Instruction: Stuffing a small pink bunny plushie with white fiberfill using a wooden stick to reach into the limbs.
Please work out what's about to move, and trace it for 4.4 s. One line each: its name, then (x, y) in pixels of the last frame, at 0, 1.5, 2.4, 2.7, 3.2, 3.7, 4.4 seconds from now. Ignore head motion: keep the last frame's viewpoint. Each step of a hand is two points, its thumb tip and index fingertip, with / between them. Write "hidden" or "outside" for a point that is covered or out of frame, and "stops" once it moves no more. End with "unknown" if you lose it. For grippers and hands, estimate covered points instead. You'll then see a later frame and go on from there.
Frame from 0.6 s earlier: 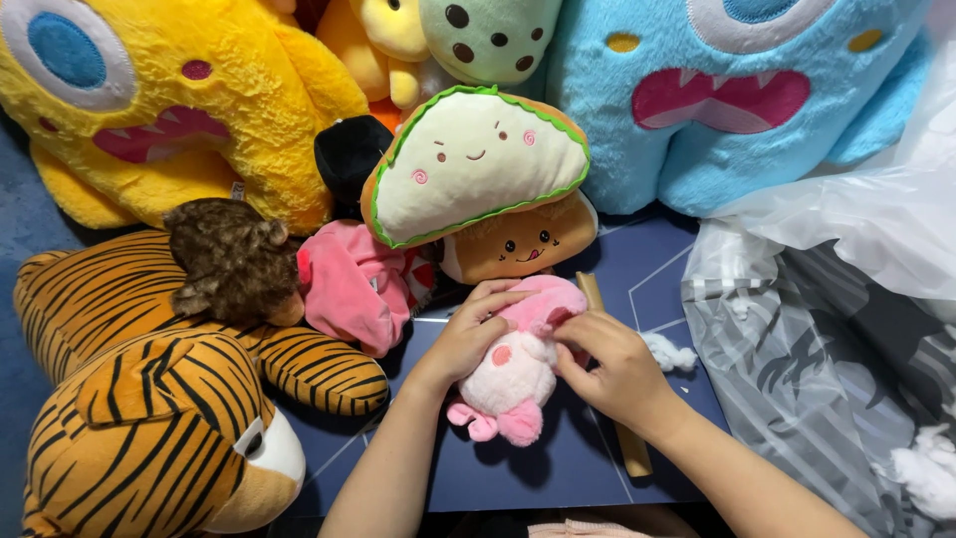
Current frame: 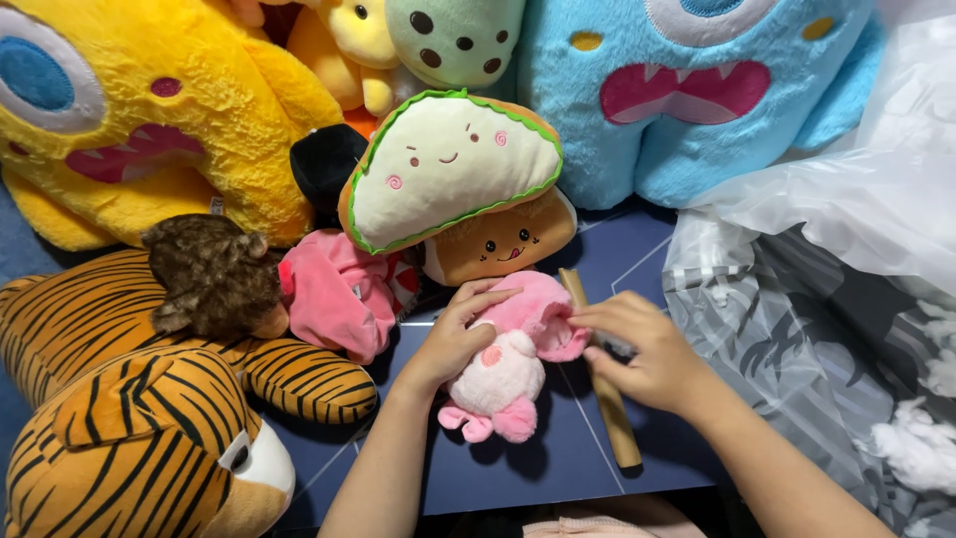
small pink bunny plushie: (509, 353) (517, 374) (519, 381) (517, 382) (523, 377) (557, 377) (515, 340)
wooden stick: (600, 371) (600, 371) (600, 371) (600, 371) (600, 371) (625, 378) (712, 409)
tuft of white fiberfill: (618, 347) hidden (561, 315) (532, 336) hidden hidden hidden
left hand: (495, 336)/(518, 295) (520, 320)/(519, 283) (501, 345)/(510, 293) (496, 344)/(503, 292) (493, 343)/(500, 293) (556, 349)/(542, 311) (532, 367)/(512, 351)
right hand: (583, 351)/(570, 325) (575, 337)/(550, 317) (557, 337)/(546, 290) (557, 338)/(554, 336) (546, 336)/(547, 290) (625, 419)/(632, 363) (748, 444)/(731, 405)

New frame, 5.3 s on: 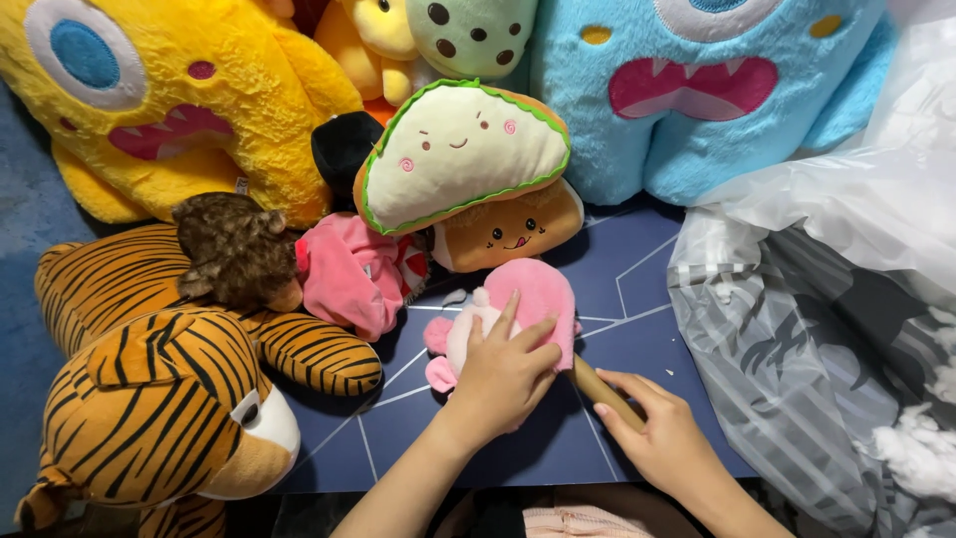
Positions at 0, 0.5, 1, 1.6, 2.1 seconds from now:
small pink bunny plushie: (508, 326) (508, 334) (531, 350) (526, 345) (538, 353)
wooden stick: (615, 403) (632, 400) (629, 398) (626, 396) (641, 396)
left hand: (556, 365)/(549, 364) (505, 354)/(521, 332) (534, 352)/(522, 288) (521, 337)/(502, 280) (540, 365)/(525, 266)
right hand: (601, 408)/(596, 375) (632, 412)/(621, 375) (631, 409)/(621, 381) (638, 412)/(629, 382) (657, 418)/(650, 389)

